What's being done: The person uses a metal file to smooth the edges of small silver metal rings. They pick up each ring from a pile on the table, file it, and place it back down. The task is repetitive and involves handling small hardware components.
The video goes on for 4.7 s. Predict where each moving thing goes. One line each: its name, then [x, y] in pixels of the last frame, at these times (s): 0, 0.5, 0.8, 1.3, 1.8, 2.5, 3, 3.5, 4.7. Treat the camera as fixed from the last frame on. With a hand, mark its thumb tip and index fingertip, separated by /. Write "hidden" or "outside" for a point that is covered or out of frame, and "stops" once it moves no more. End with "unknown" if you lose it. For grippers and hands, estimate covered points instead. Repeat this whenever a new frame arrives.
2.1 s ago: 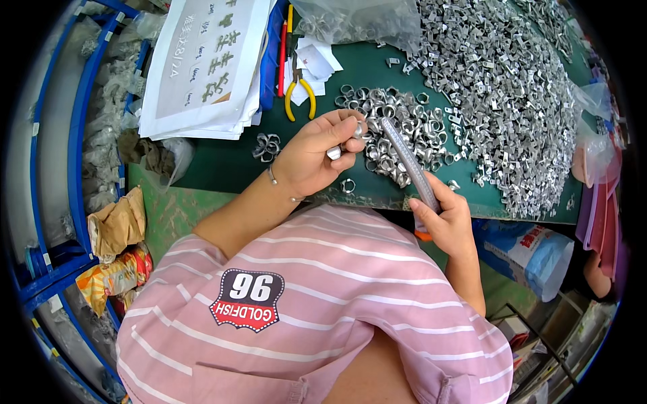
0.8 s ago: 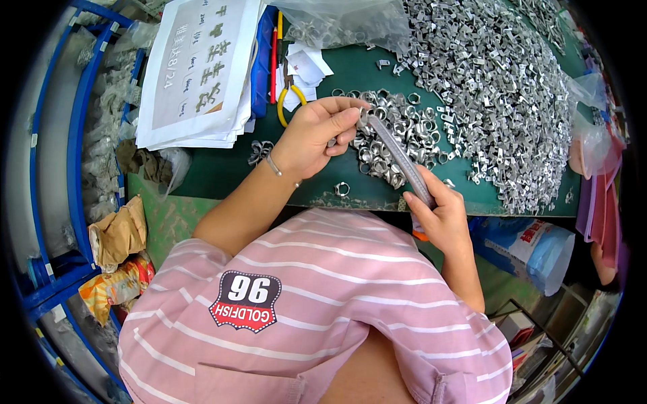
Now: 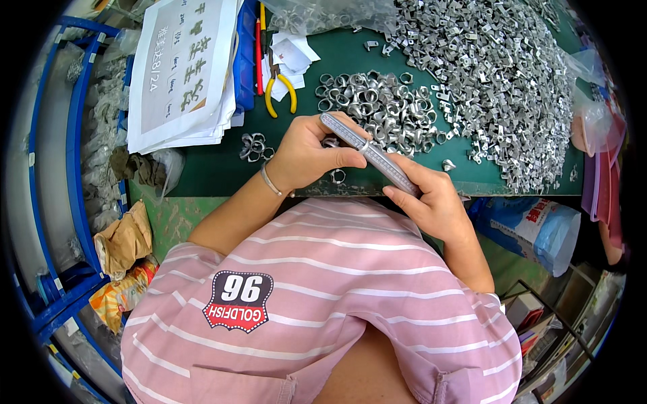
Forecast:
tapered metal ring-sizing rod: [375, 155] [379, 151] [374, 155] [412, 144] [411, 149] [399, 157] [395, 161] [381, 160] [366, 161]
silver ring: [365, 146] [339, 114] [364, 147] [296, 97] hidden hidden hidden hidden hidden
silver ring: [338, 176] [338, 176] [338, 176] [338, 176] [341, 159] [340, 135] [337, 137] [357, 143] [360, 157]
handful of silver rings: [331, 142] [330, 143] [329, 144] [284, 123] [312, 159] [313, 138] [308, 139] [320, 141] [329, 154]
left hand: [364, 161]/[366, 138] [336, 122]/[347, 108] [364, 165]/[366, 140] [286, 92]/[306, 81] [337, 172]/[339, 162] [343, 154]/[341, 122] [345, 159]/[343, 127] [346, 144]/[350, 132] [359, 171]/[360, 151]
right hand: [391, 191]/[388, 156] [395, 189]/[393, 154] [392, 191]/[388, 155] [417, 183]/[419, 151] [415, 188]/[418, 158] [407, 193]/[409, 162] [404, 196]/[406, 163] [394, 195]/[394, 159] [383, 197]/[380, 159]

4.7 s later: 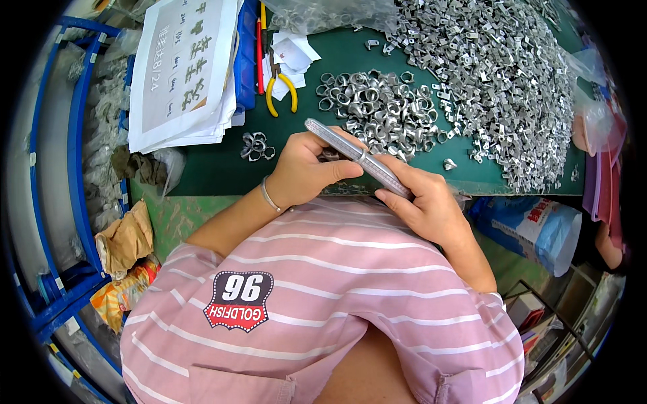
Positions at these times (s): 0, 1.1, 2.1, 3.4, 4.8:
tapered metal ring-sizing rod: [367, 161] [417, 163] [436, 150] [407, 155] [381, 158]
silver ring: [361, 157] [320, 107] [344, 173] stops
handful of silver rings: [330, 154] [298, 115] [328, 125] [315, 144] [334, 143]
silver ring: hidden hidden [355, 122] [344, 106] [365, 145]
left hand: [360, 170]/[361, 150] [321, 118]/[324, 98] [351, 128]/[354, 125] [334, 113]/[348, 105] [362, 155]/[364, 134]
right hand: [384, 197]/[381, 158] [423, 198]/[427, 167] [434, 187]/[440, 155] [412, 193]/[415, 160] [397, 191]/[395, 157]

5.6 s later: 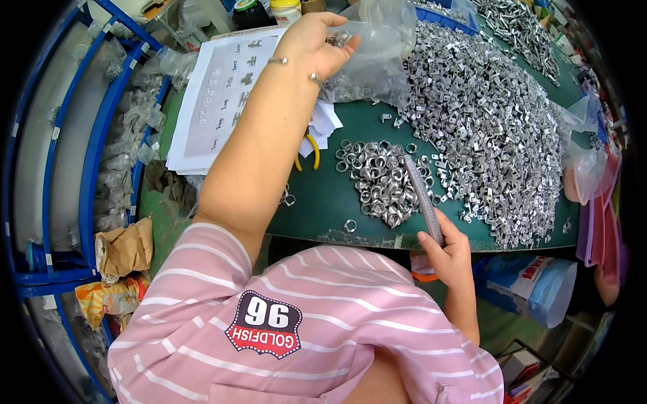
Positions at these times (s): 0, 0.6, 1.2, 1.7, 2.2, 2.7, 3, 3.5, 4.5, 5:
tapered metal ring-sizing rod: [425, 201] [421, 206] [409, 205] [398, 207] [385, 209] [381, 212] [416, 203] [408, 206] [381, 207] [408, 206]
silver ring: hidden hidden [365, 163] [363, 160] [376, 197] [375, 204] [316, 153] hidden hidden hidden
silver ring: hidden hidden hidden hidden [339, 155] [339, 155] [338, 155] [351, 166] [373, 194] hidden
left hand: [339, 19]/[333, 27] [352, 124]/[354, 115] [357, 167]/[363, 152] [350, 164]/[359, 155] [369, 204]/[376, 186] [371, 213]/[375, 196] [334, 157]/[335, 147] [342, 160]/[353, 151] [369, 192]/[376, 185] [339, 154]/[336, 151]
right hand: [423, 235]/[430, 207] [418, 238]/[425, 214] [407, 240]/[414, 214] [401, 240]/[406, 214] [395, 240]/[397, 211] [393, 243]/[394, 212] [419, 237]/[423, 211] [411, 239]/[416, 213] [390, 238]/[393, 208] [409, 238]/[413, 214]

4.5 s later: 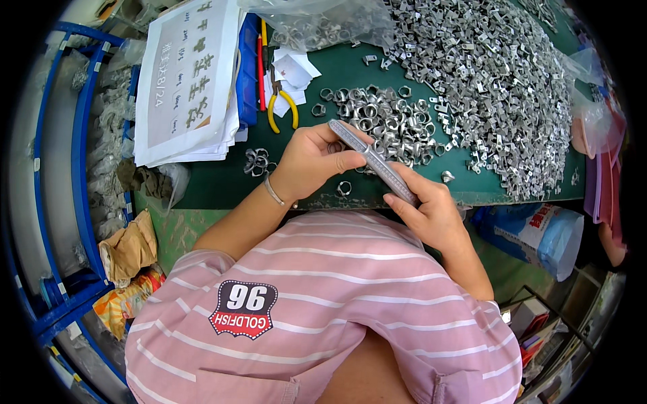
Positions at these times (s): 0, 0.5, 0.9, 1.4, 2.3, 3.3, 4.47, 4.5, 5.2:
tapered metal ring-sizing rod: [378, 164] [408, 159] [407, 158] [378, 163] [419, 153] [386, 166] [405, 154] stops
silver ring: [318, 110] [322, 109] [342, 120] [362, 148] hidden hidden hidden hidden hidden
silver ring: hidden hidden hidden hidden [345, 132] [344, 133] [326, 113] [328, 113] hidden
left hand: [361, 149]/[369, 139] [321, 107]/[317, 104] [340, 119]/[343, 115] [358, 160]/[361, 136] [342, 135]/[340, 132] [343, 145]/[348, 124] [309, 98]/[341, 100] [308, 96]/[344, 97] [339, 135]/[344, 130]
right hand: [392, 199]/[391, 164] [413, 196]/[416, 167] [413, 198]/[415, 168] [396, 196]/[394, 163] [421, 191]/[425, 160] [402, 199]/[401, 165] [413, 192]/[414, 162] stops

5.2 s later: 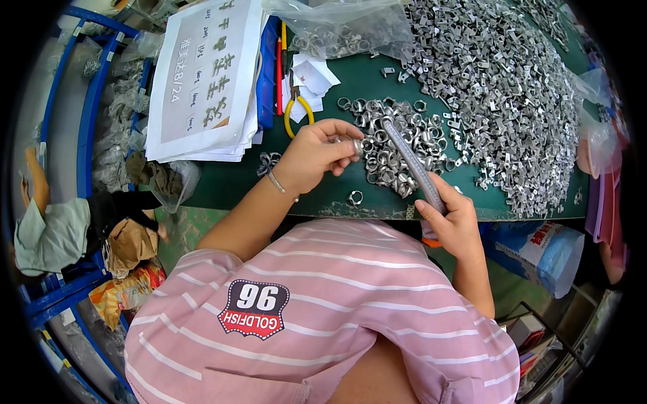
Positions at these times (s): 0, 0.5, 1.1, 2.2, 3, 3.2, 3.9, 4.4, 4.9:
tapered metal ring-sizing rod: [417, 168] [410, 169] [395, 175] [425, 167] [429, 167] [425, 164] [404, 168] [400, 175] [409, 104]
handful of silver rings: [346, 144] [345, 143] hidden outside hidden hidden hidden hidden hidden
silver ring: hidden hidden hidden [344, 105] [344, 105] [364, 108] [391, 157] [389, 163] hidden
left hand: [354, 146]/[359, 140] [338, 130]/[355, 126] [346, 136]/[353, 123] outside [343, 108]/[345, 92] [353, 107]/[360, 97] [388, 163]/[395, 141] [386, 171]/[389, 152] [348, 133]/[353, 120]
right hand: [421, 206]/[425, 177] [417, 207]/[419, 177] [407, 210]/[408, 179] [426, 204]/[433, 173] [428, 201]/[437, 171] [426, 200]/[433, 171] [410, 204]/[413, 173] [408, 209]/[410, 178] [439, 135]/[434, 105]

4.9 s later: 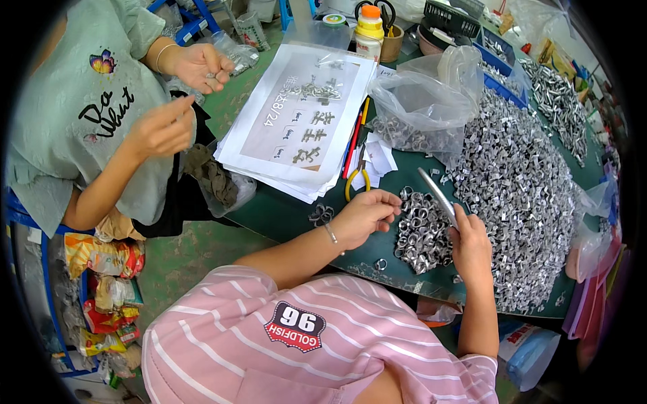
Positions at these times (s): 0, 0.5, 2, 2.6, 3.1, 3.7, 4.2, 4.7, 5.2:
tapered metal ring-sizing rod: [444, 202] [454, 217] [460, 220] stops
flat clear zip bag: [314, 66] [314, 66] [394, 51] [464, 113] [488, 140] [518, 103] [392, 138] [374, 140] [378, 144]
handful of small metal parts: [318, 92] [318, 92] [370, 91] [482, 142] [453, 183] [547, 207] [606, 230] hidden hidden
left hand: [392, 211]/[398, 202] [440, 108]/[438, 97] [339, 76]/[349, 70] [437, 90]/[444, 94] [520, 119]/[520, 110] [478, 40]/[485, 44] [358, 89]/[368, 89] [349, 92]/[347, 91] [345, 100]/[351, 93]
right hand: [457, 231]/[461, 207] [456, 195]/[458, 180] [432, 82]/[428, 78] [504, 168]/[494, 157] [474, 173]/[466, 164] [561, 192]/[555, 190] [610, 229]/[610, 225] [616, 209]/[608, 207] [593, 208]/[594, 206]

